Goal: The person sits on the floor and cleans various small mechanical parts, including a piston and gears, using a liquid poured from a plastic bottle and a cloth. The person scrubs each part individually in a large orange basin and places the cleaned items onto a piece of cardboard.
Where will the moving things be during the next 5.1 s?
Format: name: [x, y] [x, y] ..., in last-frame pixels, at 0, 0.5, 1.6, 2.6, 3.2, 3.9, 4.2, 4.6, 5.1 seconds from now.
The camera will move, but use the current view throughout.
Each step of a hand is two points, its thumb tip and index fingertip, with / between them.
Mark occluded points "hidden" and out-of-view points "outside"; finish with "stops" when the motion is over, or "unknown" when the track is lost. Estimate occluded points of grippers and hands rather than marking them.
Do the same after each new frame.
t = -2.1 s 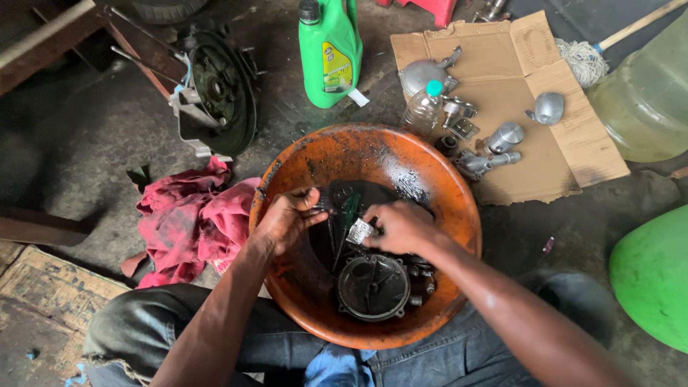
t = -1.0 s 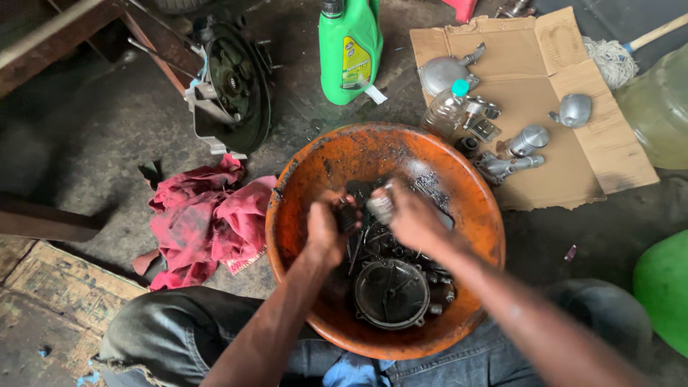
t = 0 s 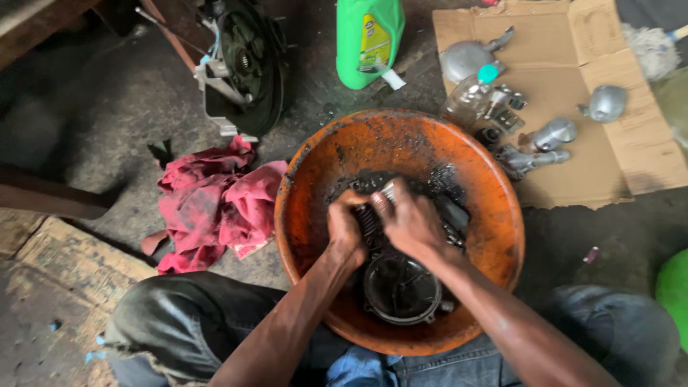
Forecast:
small silvery scrubbing pad: [388, 193] [394, 191] [364, 226] [363, 219] [408, 189] [388, 207] [377, 202] [410, 182] [369, 208]
left hand: [361, 200]/[362, 202] [353, 194]/[363, 197] [348, 188]/[370, 203] [359, 194]/[367, 202] [356, 193]/[377, 205] [358, 189]/[364, 197] [355, 189]/[364, 198] [364, 188]/[367, 195] [358, 195]/[368, 198]
right hand: [380, 206]/[388, 196] [390, 197]/[400, 179] [386, 226]/[370, 208] [371, 224]/[377, 207] [421, 191]/[409, 173] [406, 228]/[392, 202] [401, 218]/[391, 197] [417, 193]/[411, 180] [371, 220]/[377, 205]

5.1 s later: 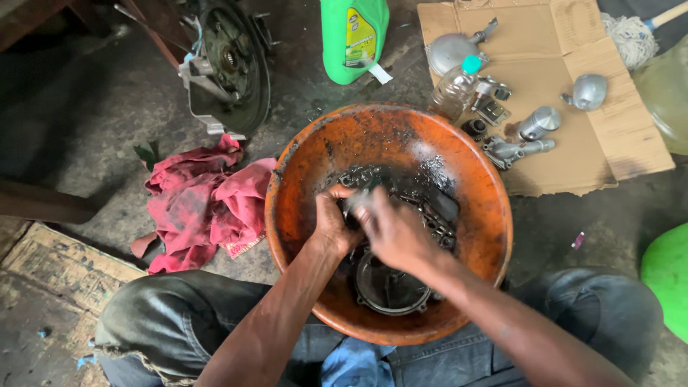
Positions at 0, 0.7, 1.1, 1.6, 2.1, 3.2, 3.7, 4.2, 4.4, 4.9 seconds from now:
small silvery scrubbing pad: [360, 202] [370, 214] [385, 183] [404, 171] [363, 199] [361, 217] [360, 214] [401, 188] [362, 202] [350, 217]
left hand: [349, 189]/[359, 192] [349, 190]/[353, 189] [341, 188]/[342, 192] [346, 178]/[354, 182] [352, 191]/[360, 186] [354, 180]/[355, 194] [356, 181]/[364, 191] [342, 179]/[350, 183] [342, 189]/[351, 191] [348, 187]/[356, 194]
right hand: [362, 214]/[368, 198] [361, 227]/[359, 215] [408, 204]/[399, 188] [397, 187]/[400, 176] [372, 213]/[382, 190] [379, 217]/[364, 207] [383, 213]/[369, 202] [410, 189]/[404, 183] [380, 209]/[376, 195] [377, 212]/[366, 200]

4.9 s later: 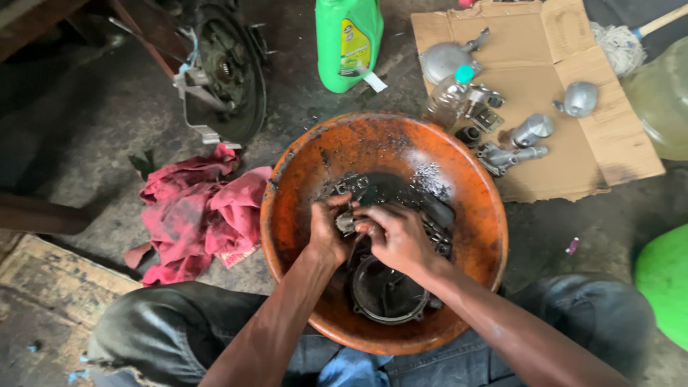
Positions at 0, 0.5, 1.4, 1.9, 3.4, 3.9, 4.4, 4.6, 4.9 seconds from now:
black ribbed cylindrical gear: [344, 218] [355, 209] [356, 196] [370, 192] [398, 199] [395, 195] [370, 227] [344, 207] [345, 205]
small silvery scrubbing pad: [346, 223] [411, 183] hidden hidden hidden hidden hidden hidden [383, 190]
left hand: [344, 192]/[353, 199] [336, 170]/[360, 188] [337, 168]/[359, 191] [354, 177]/[386, 191] [374, 260]/[393, 207] [382, 264]/[394, 205] [360, 190]/[380, 204] [336, 181]/[354, 192] [337, 184]/[356, 195]
right hand: [373, 217]/[363, 205] [420, 196]/[423, 175] [372, 203]/[375, 168] [373, 210]/[375, 179] [404, 179]/[391, 181] [401, 174]/[395, 181] [375, 188]/[390, 207] [392, 191]/[397, 179] [389, 203]/[391, 188]

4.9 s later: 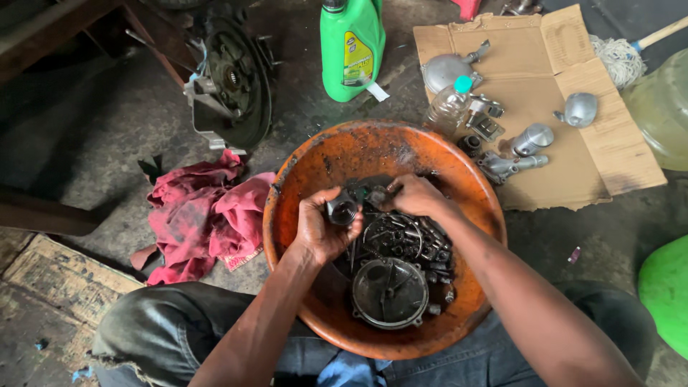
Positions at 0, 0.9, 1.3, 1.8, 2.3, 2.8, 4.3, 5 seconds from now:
small silvery scrubbing pad: [381, 197] [374, 200] [360, 217] [370, 204] [382, 189] [394, 174] [367, 200] [363, 208]
left hand: [334, 190]/[352, 201] [327, 191]/[344, 189] [341, 196]/[351, 199] [341, 196]/[350, 202] [342, 196]/[356, 197] [328, 192]/[345, 189] [336, 182]/[359, 205] [336, 189]/[344, 192]
right hand: [386, 209]/[388, 195] [374, 212]/[364, 200] [351, 230]/[355, 224] [354, 230]/[347, 216] [356, 226]/[354, 214] [390, 190]/[384, 177] [374, 214]/[374, 207] [372, 215]/[371, 207]

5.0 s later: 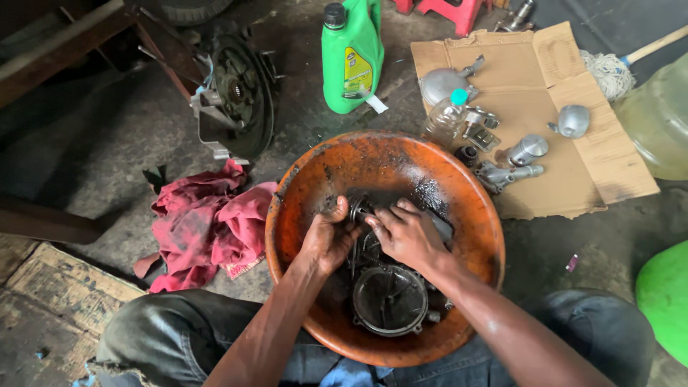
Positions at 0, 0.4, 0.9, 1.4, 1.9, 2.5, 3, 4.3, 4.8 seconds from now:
black ribbed cylindrical gear: [356, 213] [356, 216] [358, 216] [358, 223] [359, 223] [353, 223] [351, 221] [387, 223] [380, 224]
small silvery scrubbing pad: [368, 216] [368, 219] [372, 213] [367, 222] [371, 225] [358, 228] [391, 244] stops
clear plastic bottle with teal cap: [445, 119] [445, 119] [445, 119] [445, 119] [445, 119] [445, 119] [445, 119] [485, 166] [482, 170]
left hand: [341, 198]/[349, 200] [346, 204]/[352, 203] [351, 202]/[353, 205] [353, 191]/[362, 212] [356, 192]/[367, 208] [348, 196]/[360, 213] [346, 202]/[357, 210] [382, 203]/[397, 199] [368, 196]/[384, 203]
right hand: [376, 223]/[375, 216] [369, 225]/[375, 224] [371, 226]/[379, 219] [373, 226]/[374, 219] [367, 227]/[372, 218] [367, 235]/[368, 227] [424, 186]/[417, 179] [485, 156]/[480, 157] [476, 174]/[481, 158]

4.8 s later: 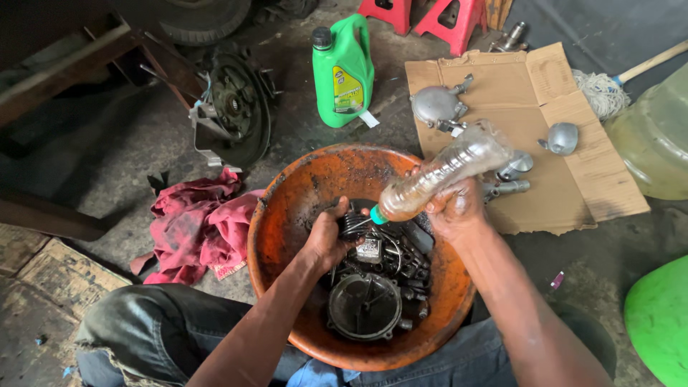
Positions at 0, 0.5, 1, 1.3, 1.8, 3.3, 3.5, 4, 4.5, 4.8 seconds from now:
black ribbed cylindrical gear: [354, 226] [347, 230] [341, 223] [342, 221] [359, 227] [352, 218] [356, 213] [355, 214] [354, 204] [339, 181]
clear plastic bottle with teal cap: [443, 174] [439, 180] [443, 175] [451, 166] [457, 161] [459, 163] [460, 158] [458, 162] [426, 122] [417, 112]
left hand: [343, 198]/[359, 205] [341, 198]/[360, 216] [339, 202]/[358, 207] [336, 203]/[357, 205] [362, 206]/[368, 209] [336, 202]/[366, 205] [349, 195]/[362, 205] [353, 191]/[367, 204] [362, 180]/[355, 176] [351, 185]/[348, 191]
right hand: [438, 178]/[443, 163] [435, 198]/[437, 169] [434, 187]/[442, 179] [434, 170]/[442, 172] [441, 184]/[439, 165] [445, 179]/[448, 169] [443, 183]/[439, 162] [449, 157]/[447, 161] [439, 110]/[425, 121] [439, 94]/[412, 107]

